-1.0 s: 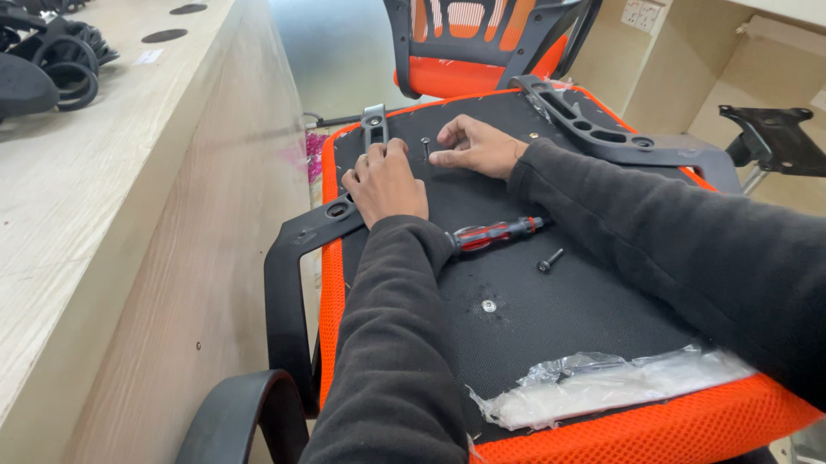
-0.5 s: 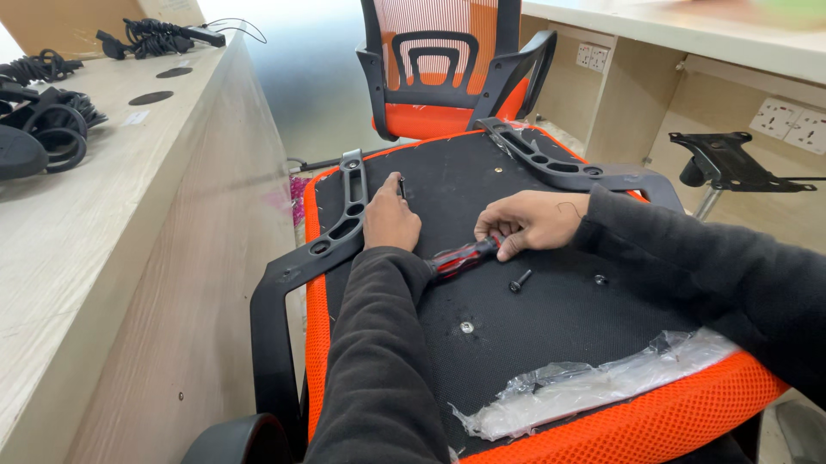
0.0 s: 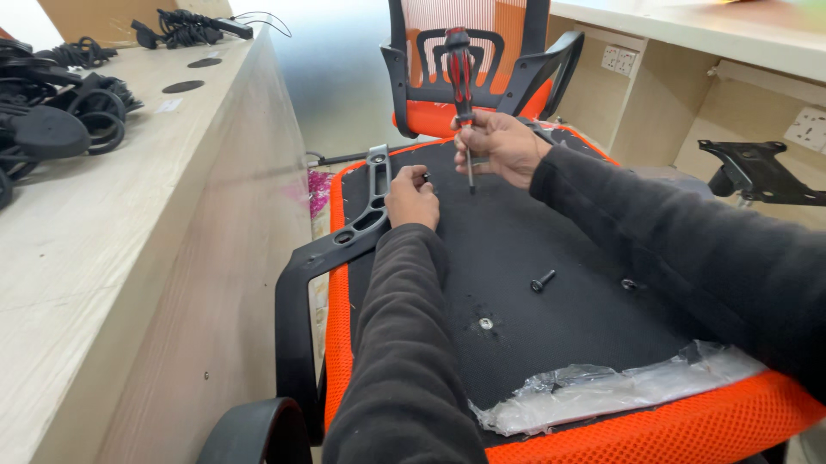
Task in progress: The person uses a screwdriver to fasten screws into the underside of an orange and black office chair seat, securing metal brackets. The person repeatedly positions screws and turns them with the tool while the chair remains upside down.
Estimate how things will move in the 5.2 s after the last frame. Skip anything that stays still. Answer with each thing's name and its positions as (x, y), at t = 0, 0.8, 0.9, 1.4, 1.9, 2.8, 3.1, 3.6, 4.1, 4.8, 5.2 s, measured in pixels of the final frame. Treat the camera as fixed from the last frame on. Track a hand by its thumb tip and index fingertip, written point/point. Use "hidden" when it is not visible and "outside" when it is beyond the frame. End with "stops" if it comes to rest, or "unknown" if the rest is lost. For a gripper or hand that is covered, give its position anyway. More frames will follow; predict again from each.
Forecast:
red and black screwdriver: (463, 106) (445, 89) (443, 85) (423, 91) (429, 87) (427, 89) (420, 89) (427, 88) (423, 83) (419, 89) (424, 91)
black screw: (426, 180) (433, 175) (431, 174) (431, 173) (429, 170) (427, 156) stops
left hand: (427, 184)/(423, 169) (432, 175)/(429, 170) (432, 175)/(429, 170) (432, 175)/(429, 169) (431, 171)/(427, 163) (433, 159)/(431, 150) (435, 158)/(429, 151) (436, 164)/(431, 157) (434, 165)/(429, 150) (431, 160)/(429, 155) (431, 161)/(430, 159)
right hand: (462, 131)/(457, 128) (434, 113)/(431, 103) (433, 107)/(430, 98) (420, 119)/(414, 119) (420, 117)/(416, 116) (419, 126)/(419, 127) (416, 129)/(419, 126) (421, 131)/(425, 126) (418, 123)/(416, 124) (416, 126)/(415, 126) (418, 130)/(419, 130)

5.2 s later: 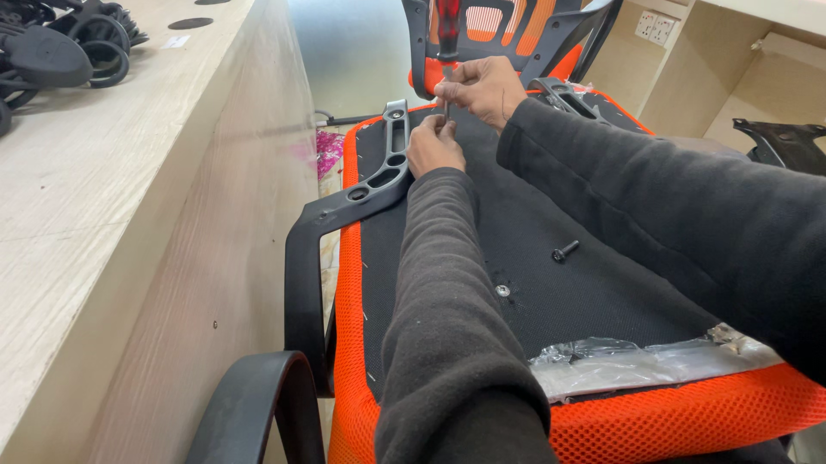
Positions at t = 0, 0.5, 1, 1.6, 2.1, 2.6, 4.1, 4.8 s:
red and black screwdriver: (448, 44) (440, 44) (455, 49) (432, 53) (440, 53) (436, 51) (430, 59) (437, 60)

